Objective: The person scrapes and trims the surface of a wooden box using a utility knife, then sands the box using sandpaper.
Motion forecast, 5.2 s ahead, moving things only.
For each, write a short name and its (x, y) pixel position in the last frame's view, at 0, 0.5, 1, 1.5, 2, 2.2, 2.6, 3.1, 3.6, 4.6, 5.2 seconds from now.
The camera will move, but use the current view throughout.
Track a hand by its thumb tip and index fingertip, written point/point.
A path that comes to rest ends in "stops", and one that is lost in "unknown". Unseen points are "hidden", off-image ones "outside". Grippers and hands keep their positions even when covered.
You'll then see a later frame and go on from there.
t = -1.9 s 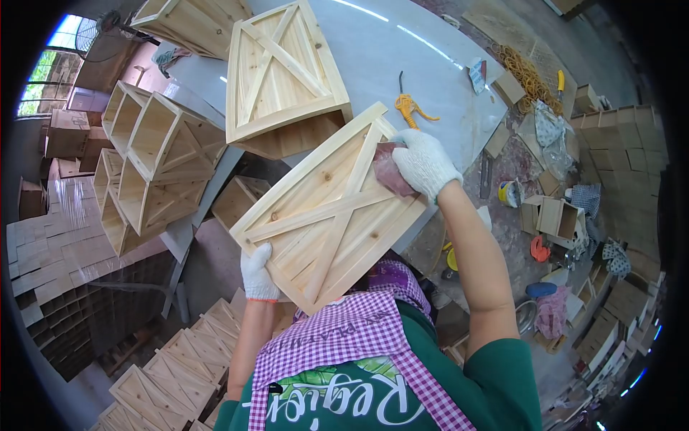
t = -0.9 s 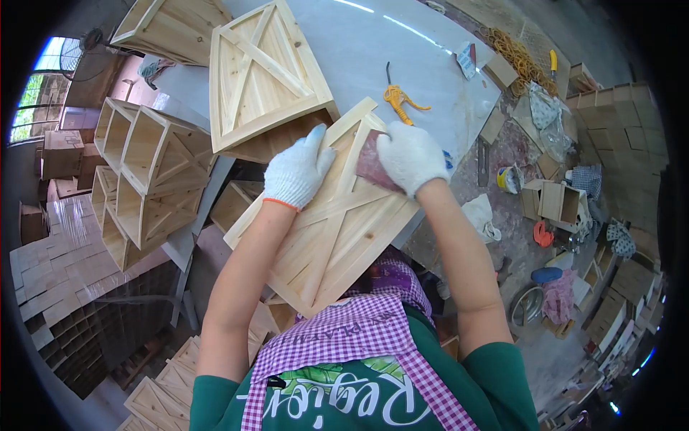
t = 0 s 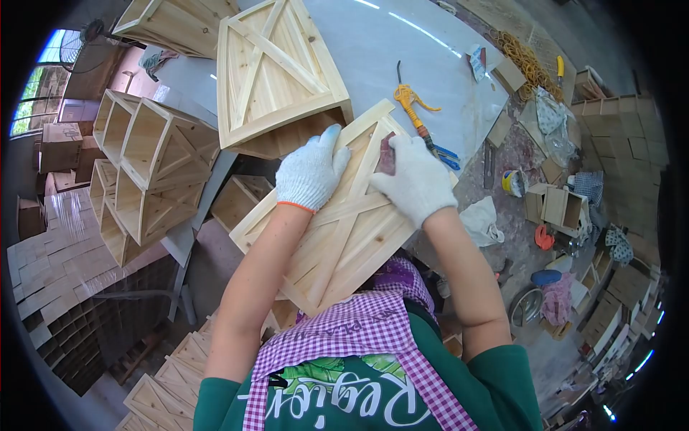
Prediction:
reddish sandpaper sheet with printed back: (388, 158) (389, 146) (407, 183) (439, 127) (402, 166) (401, 149) (410, 166) (420, 138) (425, 135) (433, 129) (448, 151)
right hand: (390, 163)/(398, 148) (396, 160)/(395, 149) (409, 164)/(405, 161) (451, 117)/(441, 116) (397, 145)/(394, 149) (405, 132)/(398, 128) (407, 148)/(409, 151) (434, 130)/(429, 107) (443, 175)/(442, 170) (416, 123)/(429, 135) (428, 108)/(422, 99)

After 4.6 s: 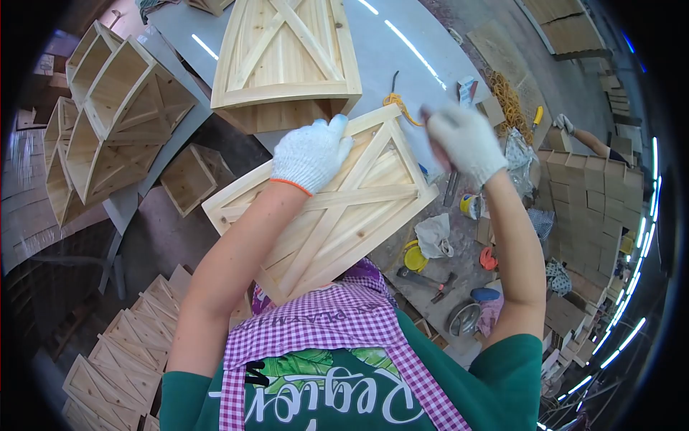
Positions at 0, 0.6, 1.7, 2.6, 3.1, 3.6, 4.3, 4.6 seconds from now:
wooden box with X-brace: (328, 203) (331, 201) (328, 201) (327, 202) (326, 201) (327, 202) (351, 196) (349, 188)
reddish sandpaper sheet with printed back: (435, 145) (442, 168) (417, 173) (419, 174) (420, 174) (417, 160) (411, 135) (364, 217)
left hand: (347, 142)/(336, 127) (348, 139)/(335, 129) (347, 141)/(331, 132) (347, 139)/(330, 132) (349, 139)/(331, 134) (344, 140)/(334, 127) (358, 140)/(350, 111) (351, 187)/(347, 169)
right hand: (423, 137)/(427, 150) (435, 126)/(431, 117) (400, 140)/(409, 145) (401, 152)/(404, 152) (411, 157)/(413, 153) (367, 139)/(367, 131) (424, 130)/(428, 107) (381, 186)/(383, 152)

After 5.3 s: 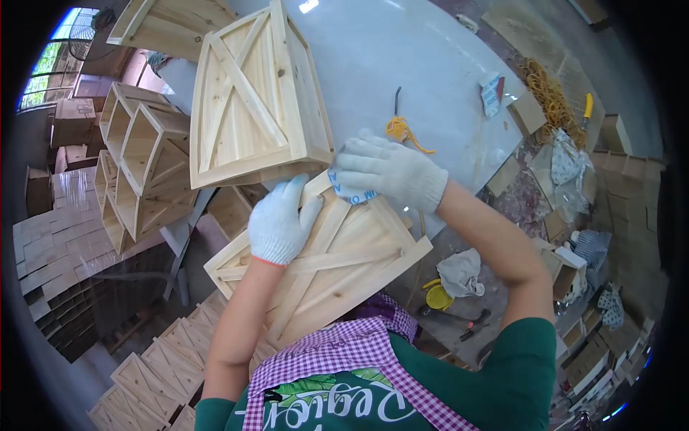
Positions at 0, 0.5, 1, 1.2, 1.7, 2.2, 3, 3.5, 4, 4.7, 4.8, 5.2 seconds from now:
wooden box with X-brace: (323, 253) (341, 235) (345, 231) (342, 237) (345, 232) (341, 230) (339, 245) (330, 253) (322, 253) (329, 254) (322, 253) (323, 257)
reddish sandpaper sheet with printed back: (353, 184) (395, 122) (379, 134) (370, 165) (380, 157) (394, 156) (420, 226) (444, 240) (433, 172) (386, 213) (404, 279) (421, 269)
right hand: (370, 176)/(354, 160) (397, 156)/(384, 142) (380, 142)/(367, 124) (371, 167)/(355, 152) (392, 152)/(378, 129) (396, 165)/(378, 155) (421, 231)/(408, 211) (451, 263)/(441, 236) (449, 198)/(436, 161) (412, 238)/(392, 221) (422, 260)/(401, 248) (437, 257)/(416, 248)

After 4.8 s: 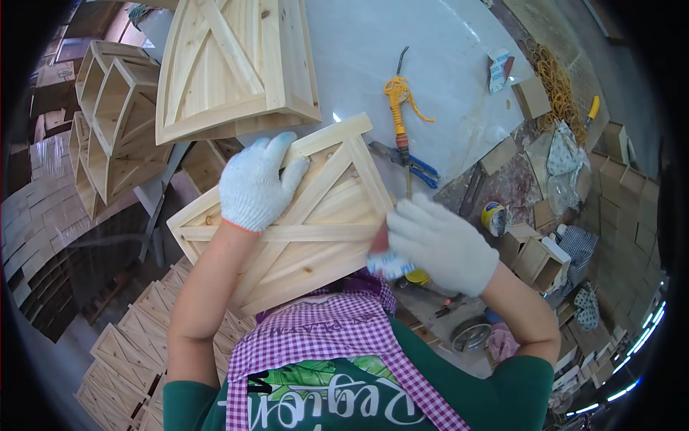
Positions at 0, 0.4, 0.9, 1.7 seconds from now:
wooden box with X-brace: (296, 218) (297, 222) (279, 233) (264, 230)
reddish sandpaper sheet with printed back: (388, 254) (407, 245) (448, 206) (256, 305)
left hand: (303, 161)/(288, 140) (303, 160)/(289, 141) (299, 162)/(286, 142) (276, 300)/(267, 279)
right hand: (409, 235)/(388, 219) (426, 233)/(404, 221) (443, 230)/(427, 207) (276, 314)/(256, 305)

